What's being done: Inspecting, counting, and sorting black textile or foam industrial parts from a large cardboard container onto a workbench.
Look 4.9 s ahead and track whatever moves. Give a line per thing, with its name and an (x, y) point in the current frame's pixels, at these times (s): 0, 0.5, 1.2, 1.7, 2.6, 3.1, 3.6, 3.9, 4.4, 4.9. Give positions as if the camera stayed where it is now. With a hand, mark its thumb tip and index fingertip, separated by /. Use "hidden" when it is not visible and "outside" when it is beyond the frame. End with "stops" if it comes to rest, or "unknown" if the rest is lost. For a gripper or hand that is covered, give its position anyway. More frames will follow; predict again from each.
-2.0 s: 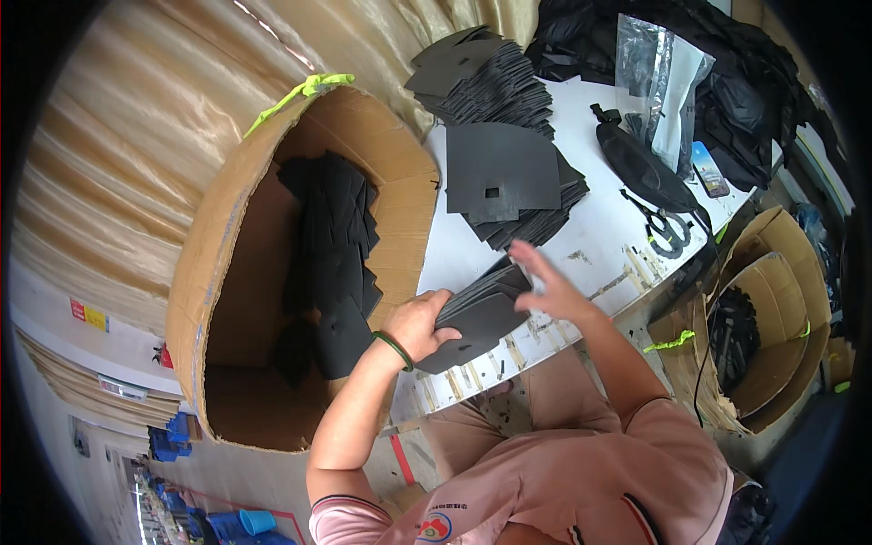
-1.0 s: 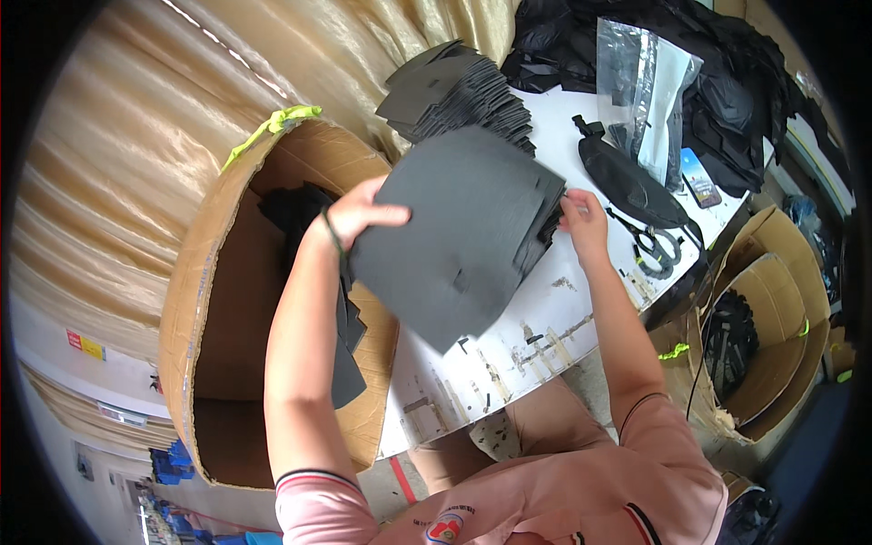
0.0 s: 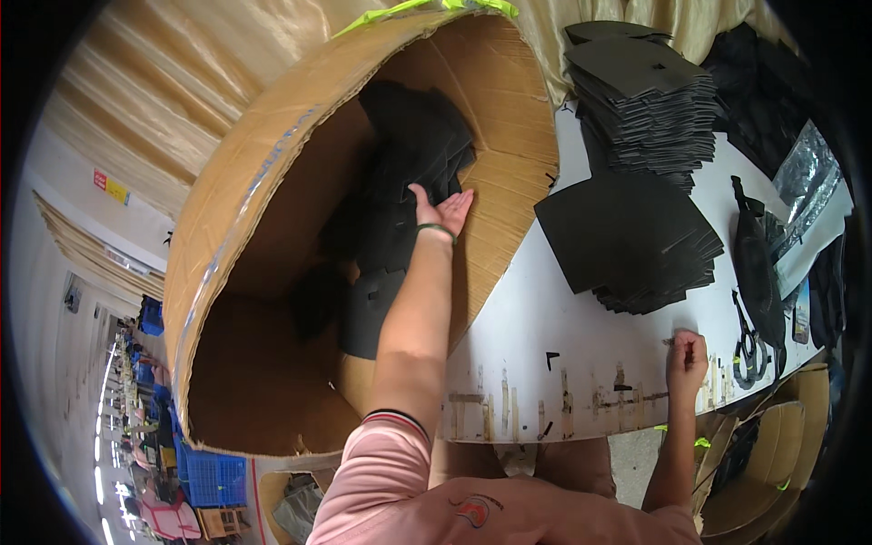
bunch of black foam panels: (416, 147) (420, 140) (417, 159) (469, 369) (519, 491) (524, 498) (542, 495) (543, 495) (547, 501) outside
black foam panel: (602, 229) (602, 229) (602, 229) (602, 229) (602, 229) (582, 233) (576, 238) (554, 244) hidden hidden
black foam panel: hidden hidden hidden hidden hidden hidden hidden hidden (476, 364) (387, 333)
left hand: (407, 184)/(458, 196) (390, 175)/(424, 176) (397, 201)/(404, 198) (427, 318)/(449, 301) (506, 433)/(518, 420) (499, 430)/(520, 418) (520, 437)/(539, 430) (522, 438)/(543, 430) (547, 458)/(561, 432) (491, 415)/(484, 367)
right hand: (681, 340)/(681, 339) (683, 347)/(682, 347) (683, 342)/(682, 343) (677, 332)/(677, 329) (614, 408)/(621, 376) (595, 291)/(582, 260) (600, 278)/(593, 264) (618, 266)/(607, 246) (645, 360)/(659, 314) (598, 399)/(635, 328)

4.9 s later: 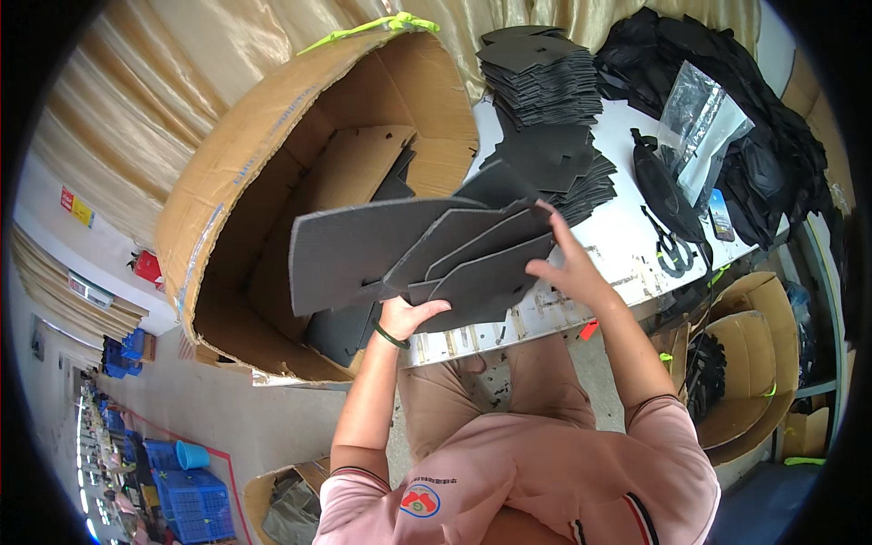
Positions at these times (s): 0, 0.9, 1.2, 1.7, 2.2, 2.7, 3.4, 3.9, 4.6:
bunch of black foam panels: (450, 259) (482, 283) (481, 269) (474, 253) (482, 278) (464, 283) (482, 269) (475, 268) (443, 272)
black foam panel: (357, 252) (494, 184) (572, 205) (495, 281) hidden hidden hidden hidden hidden
left hand: (450, 313)/(436, 274) (453, 310)/(439, 279) (453, 297)/(440, 271) (442, 302)/(432, 258) (458, 325)/(440, 279) (458, 321)/(437, 280) (464, 317)/(441, 273) (453, 317)/(422, 270) (413, 304)/(399, 277)
right hand: (531, 270)/(542, 209) (580, 159)/(599, 116) (667, 209)/(660, 170) (471, 361)/(464, 349) (562, 274)/(578, 242) (504, 281)/(493, 244) (521, 281)/(521, 235) (563, 246)/(525, 229) (516, 250)/(514, 236)

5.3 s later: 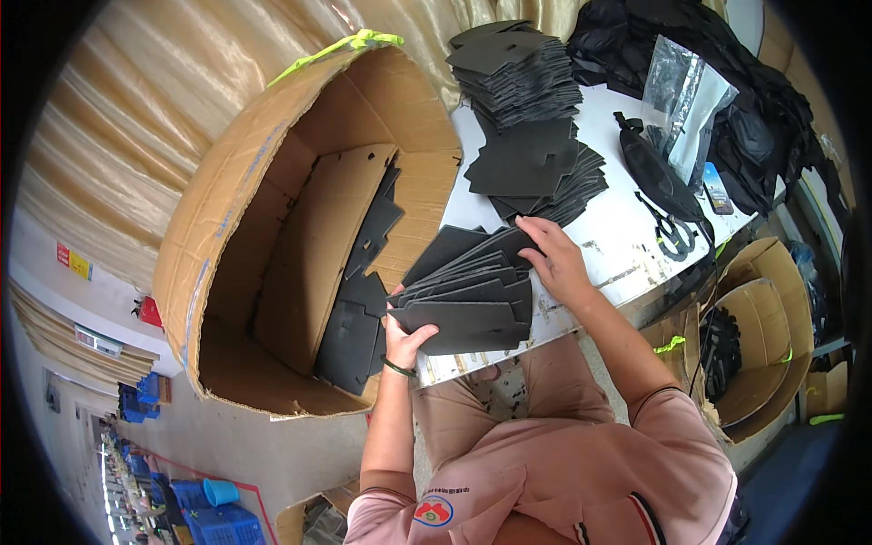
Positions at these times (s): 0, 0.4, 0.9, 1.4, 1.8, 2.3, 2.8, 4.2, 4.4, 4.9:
bunch of black foam panels: (466, 289) (467, 289) (473, 285) (475, 283) (473, 288) (477, 299) (481, 296) (477, 282) (479, 282) (487, 296)
few black foam panels: hidden hidden hidden hidden (477, 252) (484, 211) (508, 197) hidden hidden hidden
left hand: (438, 326)/(407, 291) (441, 328)/(422, 305) (445, 329)/(432, 308) (447, 329)/(434, 307) (445, 328)/(429, 306) (452, 323)/(438, 302) (455, 324)/(442, 303) (465, 328)/(448, 305) (472, 329)/(459, 308) (479, 329)/(452, 296)
right hand: (525, 254)/(520, 225) (526, 257)/(523, 234) (518, 237)/(519, 218) (515, 236)/(519, 212) (528, 242)/(530, 229) (553, 174)/(553, 166) (501, 154)/(497, 142) (544, 269)/(529, 236) (528, 258)/(523, 222) (412, 290)/(415, 285)

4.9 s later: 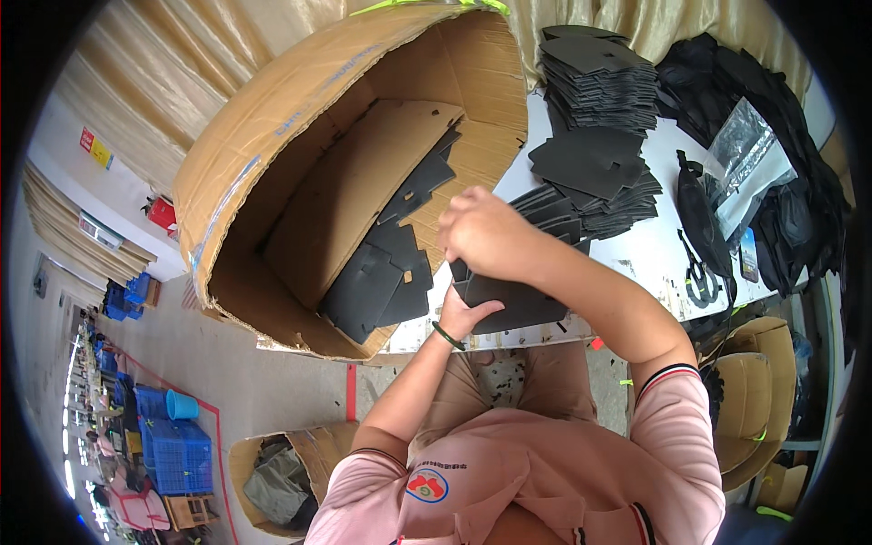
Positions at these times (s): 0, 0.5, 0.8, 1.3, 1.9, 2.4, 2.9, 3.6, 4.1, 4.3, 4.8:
bunch of black foam panels: (525, 279) (525, 263) (507, 258) (513, 267) (509, 282) (493, 271) (469, 258) (488, 250) (484, 253) (484, 255) (471, 263)
black foam panel: hidden (513, 144) (592, 99) (515, 277) hidden hidden hidden hidden hidden hidden hidden
black foam panel: hidden hidden hidden hidden hidden hidden (481, 182) (579, 69) (473, 263) hidden hidden
left hand: (503, 309)/(485, 270) (504, 299)/(490, 267) (479, 274)/(472, 256) (460, 268)/(482, 277) (471, 297)/(473, 278) (446, 289)/(466, 280) (434, 280)/(454, 264) (464, 273)/(476, 267) (454, 273)/(469, 268) (457, 290)/(462, 276) (449, 313)/(435, 280)
right hand: (458, 250)/(462, 247) (587, 61)/(577, 54) (719, 82)/(709, 67) (480, 360)/(481, 355) (563, 268)/(566, 267) (539, 264)/(551, 262) (507, 162)/(527, 171) (659, 101)/(664, 108) (539, 262)/(550, 272) (559, 236)/(566, 224) (538, 275)/(539, 235)

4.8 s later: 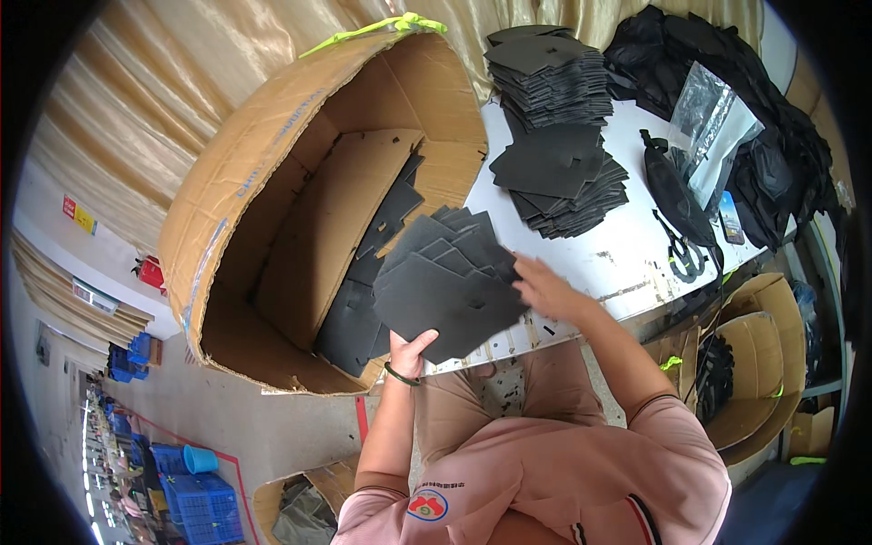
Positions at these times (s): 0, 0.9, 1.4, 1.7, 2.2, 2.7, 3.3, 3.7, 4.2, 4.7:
bunch of black foam panels: (447, 283) (480, 281) (469, 272) (503, 182) (552, 156) (557, 164) stops
loose bunch of black foam panels: (356, 293) (356, 293) (356, 293) (356, 293) (356, 293) (356, 293) (356, 293) (356, 293) (373, 195) (372, 213)
brown cardboard sheet: (328, 229) (328, 229) (328, 229) (328, 229) (328, 229) (328, 229) (282, 245) (278, 199) (292, 201) (298, 205)
left hand: (435, 335)/(417, 305) (472, 336)/(445, 301) (451, 316)/(431, 287) (451, 195)/(441, 156) (538, 194)/(514, 187) (403, 225)/(417, 227) (304, 224)/(294, 214) (279, 207)/(276, 211) (300, 208)/(286, 218) (312, 215)/(301, 228)
right hand: (517, 283)/(511, 244) (515, 302)/(524, 244) (519, 302)/(535, 248) (550, 231)/(555, 186) (585, 170)/(594, 183) (607, 236)/(606, 235) (471, 268)/(471, 267) (436, 181)/(436, 183) (400, 158)/(409, 174) (394, 183)/(398, 183)

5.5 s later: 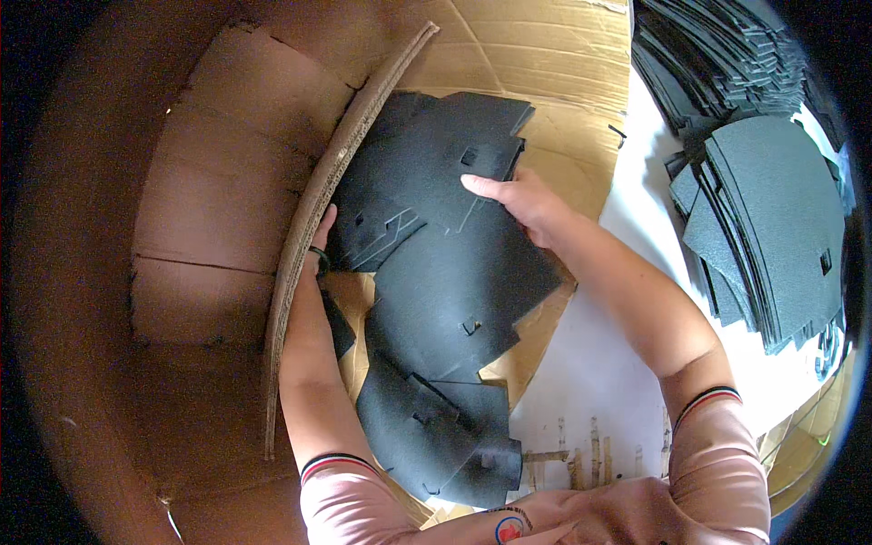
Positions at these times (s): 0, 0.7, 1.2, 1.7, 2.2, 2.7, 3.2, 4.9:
loose bunch of black foam panels: (443, 225) (481, 232) (558, 203) (609, 228) (651, 237) (599, 277) (578, 254) hidden
brown cardboard sheet: (316, 204) (309, 199) (302, 219) (325, 233) (358, 209) (284, 214) (326, 211) (383, 241)
left hand: (325, 208)/(311, 215) (319, 197)/(327, 204) (348, 190)/(349, 183) (375, 181)/(399, 191) (406, 144)/(418, 149) (298, 238)/(312, 230) (320, 259)/(326, 247) (399, 324)/(405, 339)
right hand: (465, 181)/(469, 182) (540, 169)/(522, 161) (695, 117)/(655, 74) (747, 158)/(718, 119) (782, 183)/(763, 150) (809, 232)/(790, 184) (785, 165)/(764, 149) unknown

